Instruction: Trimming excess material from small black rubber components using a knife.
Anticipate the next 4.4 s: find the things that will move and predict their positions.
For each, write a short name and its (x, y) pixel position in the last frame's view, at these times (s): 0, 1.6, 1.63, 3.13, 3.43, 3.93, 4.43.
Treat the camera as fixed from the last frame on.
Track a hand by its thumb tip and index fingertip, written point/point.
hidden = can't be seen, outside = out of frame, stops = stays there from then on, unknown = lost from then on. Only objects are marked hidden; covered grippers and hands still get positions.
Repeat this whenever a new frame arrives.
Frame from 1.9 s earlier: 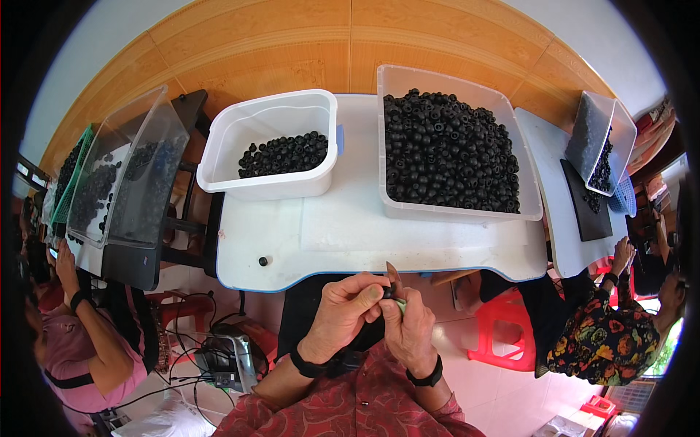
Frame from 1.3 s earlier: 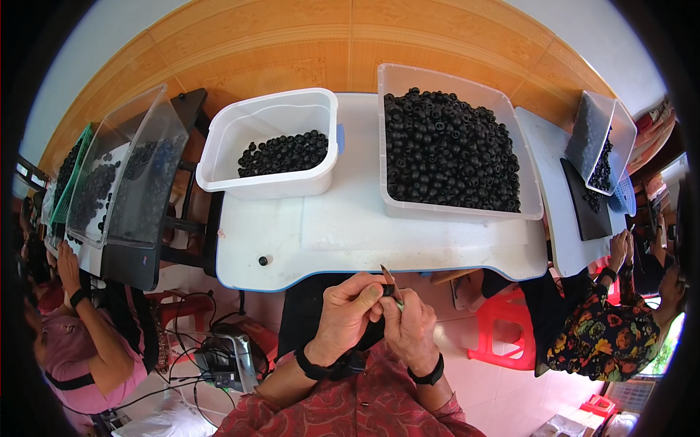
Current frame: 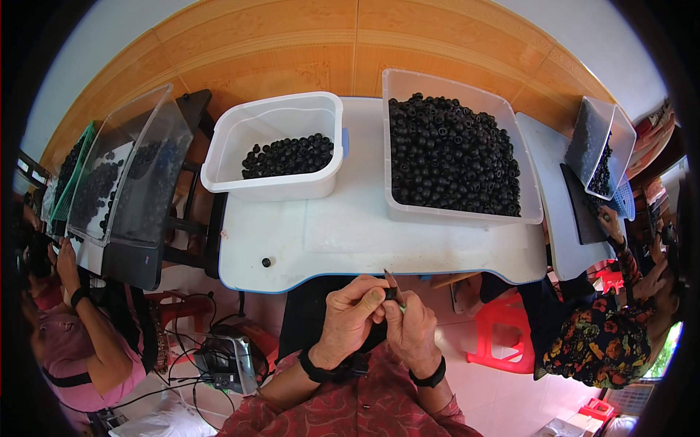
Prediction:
small black rubber ring: (390, 293) (381, 298) (381, 298) (386, 296) (381, 293) (385, 305) (380, 309)
left hand: (377, 292)/(388, 286) (367, 291)/(382, 285) (367, 291)/(381, 285) (373, 294)/(383, 286) (368, 290)/(380, 283) (371, 297)/(387, 291) (364, 303)/(383, 297)
right hand: (383, 302)/(396, 300) (386, 306)/(392, 297) (385, 306)/(391, 295) (382, 304)/(391, 301) (378, 302)/(389, 299) (395, 309)/(395, 305) (391, 317)/(393, 312)

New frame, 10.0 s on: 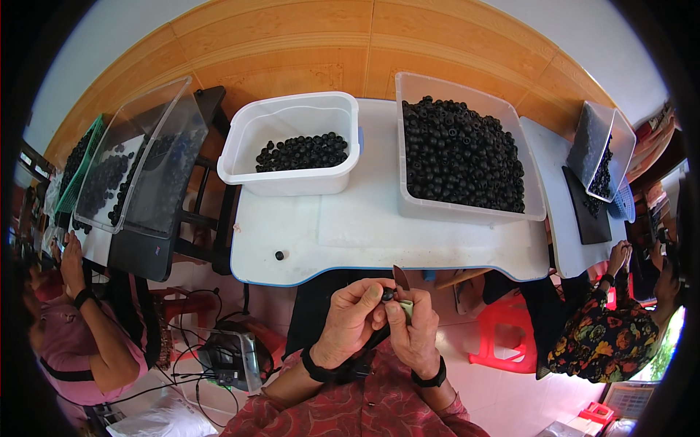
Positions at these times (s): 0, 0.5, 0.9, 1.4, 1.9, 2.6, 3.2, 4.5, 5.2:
small knife with pale green handle: (406, 304) (403, 300) (401, 299) (403, 302) (397, 301) (399, 296) (404, 297) (414, 294) (421, 292)
right hand: (391, 303)/(400, 295) (386, 301)/(397, 294) (385, 301)/(396, 296) (382, 302)/(393, 301) (382, 300)/(393, 297) (384, 294)/(392, 293) (383, 294)/(391, 294) (398, 297)/(395, 294) (403, 294)/(402, 290)

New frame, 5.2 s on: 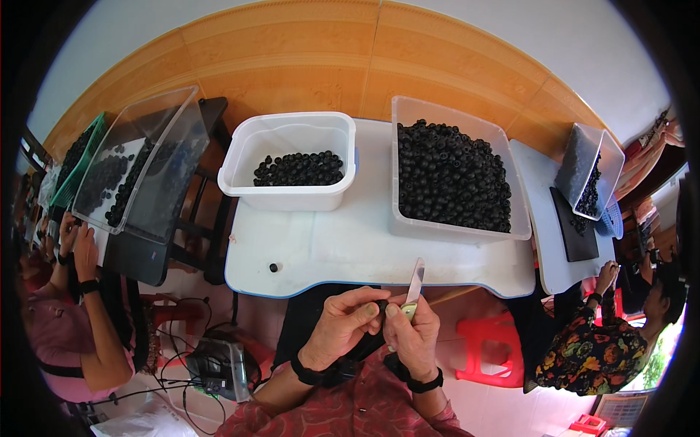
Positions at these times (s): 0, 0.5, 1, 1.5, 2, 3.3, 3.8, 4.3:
small knife with pale green handle: (409, 306) (410, 307) (406, 314) (396, 316) (394, 316) (398, 316) (402, 314) (394, 320)
right hand: (392, 307)/(391, 303) (395, 308)/(392, 305) (386, 316)/(393, 308) (381, 316)/(393, 308) (378, 316)/(388, 309) (382, 313)/(386, 310) (387, 317)/(389, 318) (376, 321)/(385, 314)

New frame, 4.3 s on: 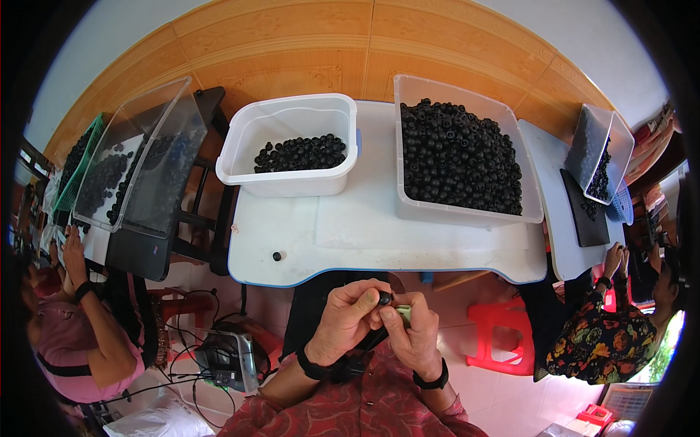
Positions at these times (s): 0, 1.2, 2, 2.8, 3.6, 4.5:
small knife with pale green handle: (402, 308) (395, 304) (398, 305) (411, 300) (415, 294) (439, 284)
small black rubber ring: (384, 297) (382, 292) (386, 295) (389, 299) (330, 201) hidden
left hand: (370, 291)/(387, 287) (373, 287)/(384, 282) (376, 292)/(386, 288) (375, 292)/(393, 288) (328, 205)/(333, 195) (457, 183)/(453, 173)
right hand: (383, 309)/(393, 302) (378, 302)/(389, 304) (379, 303)/(392, 304) (395, 299)/(398, 304) (398, 295)/(404, 300) (425, 281)/(428, 287)

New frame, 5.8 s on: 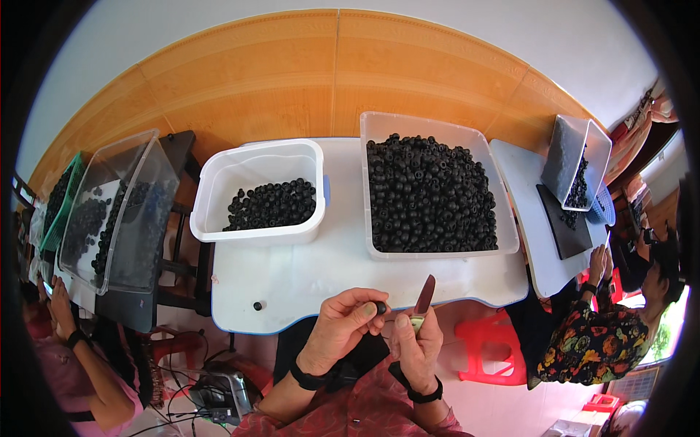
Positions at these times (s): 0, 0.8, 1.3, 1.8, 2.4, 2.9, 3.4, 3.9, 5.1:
small knife with pale green handle: (417, 317) (404, 322) (393, 326) (391, 325) (385, 324) (388, 324) (393, 324) stops
left hand: (370, 306)/(382, 295) (372, 314)/(385, 310) (364, 311)/(378, 306) (364, 312)/(377, 308) (362, 310)/(375, 305) (363, 307)/(377, 302) (365, 313)/(378, 303) (366, 315)/(378, 308) (363, 312)/(378, 310)
right hand: (400, 318)/(401, 317) (388, 323)/(391, 322) (376, 327)/(387, 319) (373, 326)/(385, 319) (370, 322)/(383, 325) (371, 322)/(382, 324) (377, 322)/(386, 320) (375, 325)/(388, 324) (374, 325)/(385, 329)

